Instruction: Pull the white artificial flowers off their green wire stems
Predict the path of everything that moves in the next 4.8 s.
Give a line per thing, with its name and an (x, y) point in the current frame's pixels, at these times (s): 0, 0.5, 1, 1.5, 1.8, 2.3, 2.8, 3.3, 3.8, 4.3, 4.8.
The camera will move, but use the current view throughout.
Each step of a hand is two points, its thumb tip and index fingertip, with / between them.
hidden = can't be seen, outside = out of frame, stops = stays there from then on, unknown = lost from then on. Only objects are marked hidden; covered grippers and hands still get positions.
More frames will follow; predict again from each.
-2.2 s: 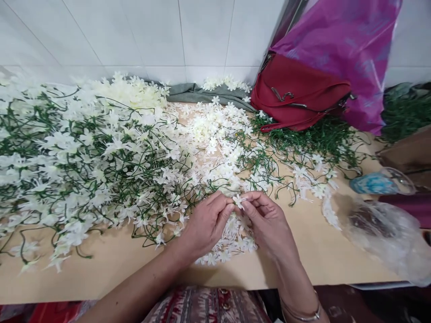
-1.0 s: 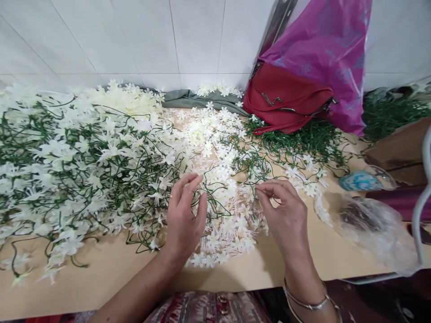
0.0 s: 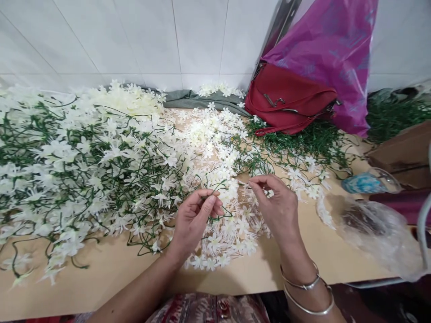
green wire stem with white blossoms: (217, 196) (217, 197) (215, 193) (233, 184) (235, 183) (240, 182) (244, 185) (251, 187) (249, 187) (246, 190) (243, 191)
left hand: (215, 197)/(218, 196) (217, 199)/(228, 195) (216, 194)/(220, 191) (230, 183)/(227, 180) (231, 182)/(230, 181) (237, 180)/(233, 184) (244, 186)/(241, 188) (245, 189)/(246, 188) (243, 189)/(247, 188) (241, 190)/(244, 191) (240, 192)/(240, 196)
right hand: (251, 183)/(250, 185) (238, 189)/(244, 185) (251, 186)/(257, 184) (255, 184)/(262, 182) (253, 185)/(259, 184) (248, 186)/(255, 185) (248, 186)/(248, 179) (257, 183)/(256, 186) (254, 185)/(260, 187) (249, 187)/(253, 189) (243, 191)/(247, 194)

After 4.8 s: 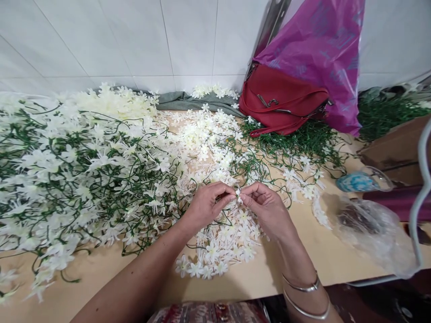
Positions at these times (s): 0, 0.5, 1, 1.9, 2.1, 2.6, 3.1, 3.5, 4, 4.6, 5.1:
green wire stem with white blossoms: (238, 195) (235, 194) (240, 191) (239, 195) (239, 196) (239, 197) (222, 200) (221, 192) (225, 192) (236, 196) (224, 188)
left hand: (235, 195)/(236, 200) (234, 195)/(235, 200) (234, 194)/(234, 196) (235, 196)/(235, 202) (235, 197)/(235, 203) (236, 198)/(235, 204) (220, 180)/(224, 172) (213, 179)/(225, 179) (225, 187)/(230, 182) (236, 197)/(238, 196) (224, 182)/(228, 180)
right hand: (238, 194)/(243, 197) (236, 194)/(241, 198) (244, 193)/(242, 188) (239, 197)/(240, 199) (238, 197)/(240, 199) (237, 199)/(241, 201) (248, 190)/(249, 190) (244, 190)/(240, 188) (254, 184)/(252, 184) (253, 185)/(252, 183) (251, 187)/(247, 185)

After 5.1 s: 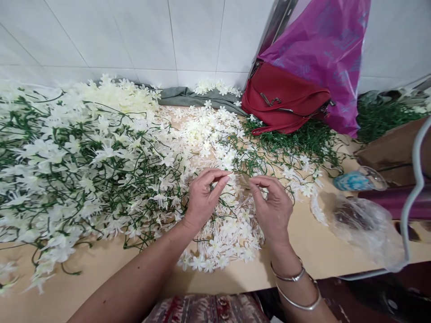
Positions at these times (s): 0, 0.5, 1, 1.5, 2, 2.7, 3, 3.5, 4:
green wire stem with white blossoms: (228, 184) (226, 183) (226, 182) (226, 182) (223, 176) (222, 174) (225, 172) (226, 173) (227, 176)
left hand: (228, 178)/(233, 176) (225, 176)/(229, 175) (226, 176)/(229, 175) (225, 176)/(229, 175) (222, 172)/(225, 171) (219, 169)/(221, 169) (221, 170)/(224, 168) (223, 172)/(224, 168) (224, 175)/(220, 171)
right hand: (254, 184)/(251, 182) (237, 189)/(239, 190) (250, 180)/(246, 177) (243, 179)/(242, 181) (241, 167)/(244, 164) (240, 168)/(244, 171) (232, 173)/(239, 175) (229, 174)/(234, 172) (232, 174)/(229, 175)

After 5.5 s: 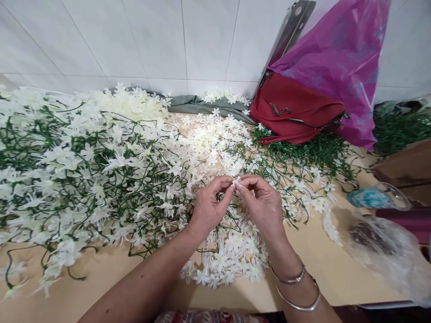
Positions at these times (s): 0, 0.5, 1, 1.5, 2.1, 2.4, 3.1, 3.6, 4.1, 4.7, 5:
green wire stem with white blossoms: (236, 185) (237, 186) (236, 187) (237, 186) (238, 207) (252, 197) (247, 201) (242, 193) stops
left hand: (233, 188)/(236, 183) (234, 190)/(237, 186) (229, 185)/(233, 181) (230, 185)/(231, 178) (212, 169)/(208, 163) (220, 178)/(222, 164) (234, 185)/(240, 182) (237, 190)/(237, 188) (238, 193)/(240, 191) (241, 196)/(244, 195) (238, 196)/(241, 196)
right hand: (238, 184)/(239, 188) (241, 184)/(241, 185) (242, 187)/(244, 188) (244, 185)/(245, 182) (244, 209)/(246, 209) (253, 200)/(254, 197) (254, 208)/(251, 203) (248, 192)/(248, 188) (246, 193)/(246, 192) (246, 195)/(248, 196) (243, 195)/(247, 197)

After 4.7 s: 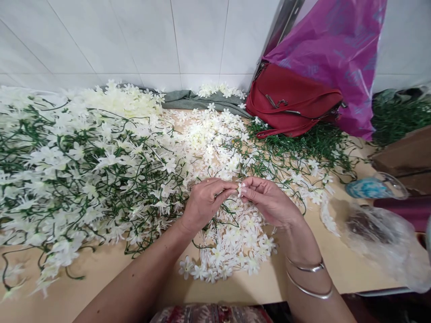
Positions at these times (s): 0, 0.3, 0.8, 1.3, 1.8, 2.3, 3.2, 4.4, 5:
green wire stem with white blossoms: (238, 191) (237, 190) (237, 190) (235, 190) (237, 189) (237, 187) (240, 191) (83, 150) (118, 245)
left hand: (237, 191)/(240, 190) (234, 191)/(237, 191) (233, 190)/(236, 192) (232, 191)/(236, 192) (232, 190)/(235, 190) (232, 190)/(235, 191) (235, 192)/(237, 193) (102, 168)/(99, 159) (137, 211)/(145, 198)
right hand: (241, 190)/(243, 191) (238, 190)/(243, 191) (239, 189)/(245, 191) (236, 189)/(242, 192) (239, 187)/(240, 186) (238, 186)/(240, 187) (245, 182)/(246, 180) (242, 177)/(244, 178) (230, 186)/(233, 188)

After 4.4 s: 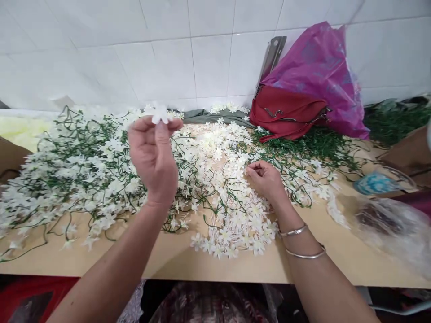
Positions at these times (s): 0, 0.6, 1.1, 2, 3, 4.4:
green wire stem with white blossoms: (160, 115) (155, 192) hidden hidden hidden hidden
left hand: (164, 125)/(163, 121) (166, 177)/(175, 160) (204, 204)/(207, 196) (240, 232)/(249, 217) (245, 239)/(249, 220) (219, 193)/(228, 194)
right hand: (246, 169)/(248, 170) (235, 174)/(238, 177) (242, 175)/(240, 178) (253, 159)/(250, 156) (271, 168)/(277, 172) (225, 177)/(221, 183)

